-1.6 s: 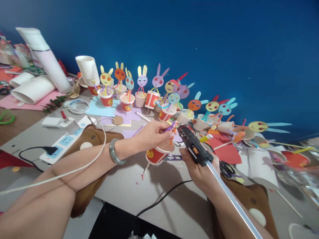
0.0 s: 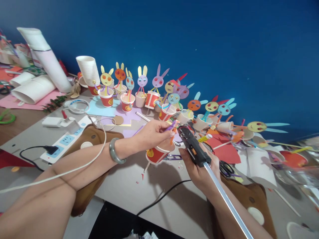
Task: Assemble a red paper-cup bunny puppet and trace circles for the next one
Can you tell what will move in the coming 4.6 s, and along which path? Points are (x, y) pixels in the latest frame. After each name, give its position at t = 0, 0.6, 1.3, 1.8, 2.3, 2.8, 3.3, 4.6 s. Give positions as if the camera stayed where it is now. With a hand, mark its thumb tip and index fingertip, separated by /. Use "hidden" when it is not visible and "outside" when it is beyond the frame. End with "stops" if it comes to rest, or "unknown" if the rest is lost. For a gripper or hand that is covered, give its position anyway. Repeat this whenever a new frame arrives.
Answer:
red paper cup with stick and paper strips: (158, 153) (158, 152) (158, 153) (157, 145) (152, 134) (150, 129) (153, 117) (149, 134)
black hot glue gun: (193, 146) (194, 147) (193, 147) (262, 174) (231, 163) (194, 162) stops
left hand: (176, 132)/(168, 137) (175, 132)/(167, 137) (175, 132)/(167, 137) (171, 124)/(170, 129) (163, 113)/(162, 115) (160, 106)/(158, 109) (155, 92)/(157, 96) (160, 101)/(163, 105)
right hand: (181, 149)/(186, 154) (180, 149)/(185, 153) (180, 149)/(185, 153) (212, 164)/(199, 165) (209, 156)/(215, 155) (198, 169)/(198, 162) (201, 155)/(204, 148) (155, 145)/(153, 141)

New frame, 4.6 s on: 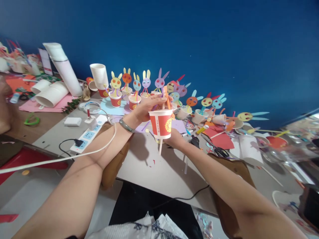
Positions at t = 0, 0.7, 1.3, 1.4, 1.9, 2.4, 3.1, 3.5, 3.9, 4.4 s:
red paper cup with stick and paper strips: (161, 124) (168, 138) (169, 143) stops
yellow paper bunny head with purple ears: hidden (191, 110) (190, 113) (189, 113) (187, 113) (185, 114) stops
left hand: (170, 97)/(170, 101) (183, 119)/(179, 122) (183, 126)/(182, 130) (183, 126)/(181, 130) (182, 126)/(181, 130) (185, 122)/(180, 131) (181, 120)/(179, 128) (182, 121)/(179, 129) (181, 120)/(178, 130) (180, 118)/(178, 128)
right hand: (162, 138)/(160, 134) (186, 112)/(191, 112) (186, 115)/(194, 118) (185, 115)/(192, 118) (183, 115)/(188, 118) (181, 117)/(188, 118) (179, 118)/(188, 110) stops

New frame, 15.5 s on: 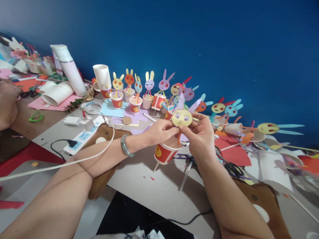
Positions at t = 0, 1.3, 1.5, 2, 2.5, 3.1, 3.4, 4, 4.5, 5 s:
red paper cup with stick and paper strips: (166, 153) (166, 154) (166, 154) (166, 155) (166, 155) (166, 158) (167, 154) (168, 155) (167, 134) (184, 122)
yellow paper bunny head with purple ears: (182, 119) (184, 120) (184, 120) (185, 121) (185, 122) (188, 126) (184, 120) (185, 120) (171, 99) (209, 84)
left hand: (178, 129)/(178, 136) (182, 127)/(177, 138) (182, 127)/(176, 139) (184, 129)/(177, 139) (182, 129)/(178, 140) (185, 134)/(183, 146) (183, 128)/(177, 139) (181, 130)/(176, 138) (172, 108)/(173, 118) (173, 109)/(173, 109)
right hand: (178, 123)/(189, 115) (181, 121)/(192, 116) (181, 121)/(193, 116) (183, 121)/(194, 116) (187, 119)/(197, 115) (201, 114)/(208, 112) (188, 118)/(197, 113) (183, 121)/(193, 114) (165, 136)/(170, 115) (180, 122)/(190, 109)

